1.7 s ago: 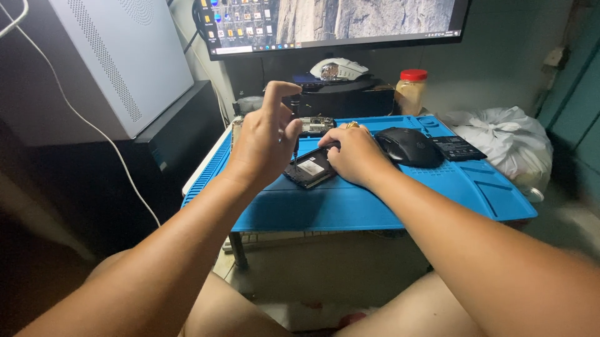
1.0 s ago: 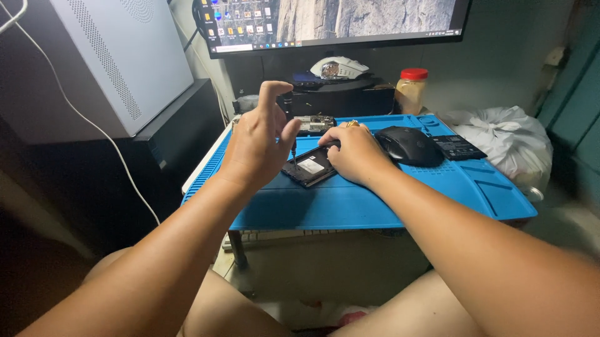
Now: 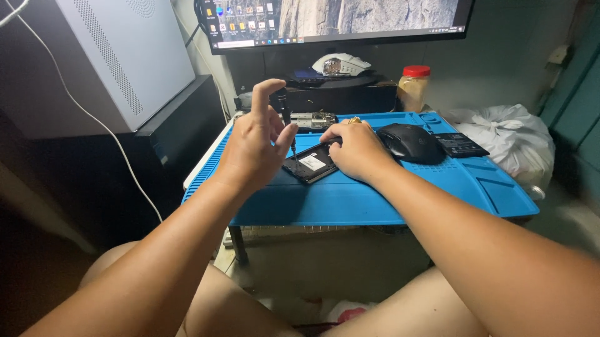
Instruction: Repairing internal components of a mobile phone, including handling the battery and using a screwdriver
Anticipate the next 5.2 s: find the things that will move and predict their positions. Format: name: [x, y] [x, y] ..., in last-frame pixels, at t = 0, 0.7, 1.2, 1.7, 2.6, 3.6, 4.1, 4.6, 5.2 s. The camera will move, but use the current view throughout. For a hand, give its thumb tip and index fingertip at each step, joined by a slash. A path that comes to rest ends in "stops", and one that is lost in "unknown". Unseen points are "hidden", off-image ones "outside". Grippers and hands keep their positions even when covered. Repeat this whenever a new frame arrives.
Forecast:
black precision screwdriver: [288, 122] [272, 111] [271, 109] [256, 127] [284, 132] [283, 130] [281, 128] [260, 108] [256, 100]
left hand: [290, 129]/[281, 83] [276, 122]/[268, 98] [278, 119]/[271, 107] [268, 131]/[241, 106] [284, 143]/[278, 88] [285, 135]/[278, 84] [286, 139]/[276, 85] [272, 117]/[258, 98] [269, 108]/[259, 97]

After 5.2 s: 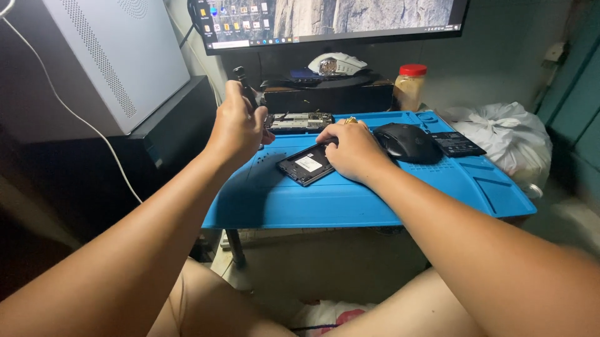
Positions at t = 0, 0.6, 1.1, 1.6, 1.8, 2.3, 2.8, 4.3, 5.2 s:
black precision screwdriver: [251, 101] [250, 105] [257, 121] [259, 126] stops
left hand: [265, 109]/[254, 99] [261, 114]/[252, 101] [273, 125]/[258, 109] [269, 126]/[256, 113] [270, 128]/[258, 114] [272, 130]/[262, 115] stops

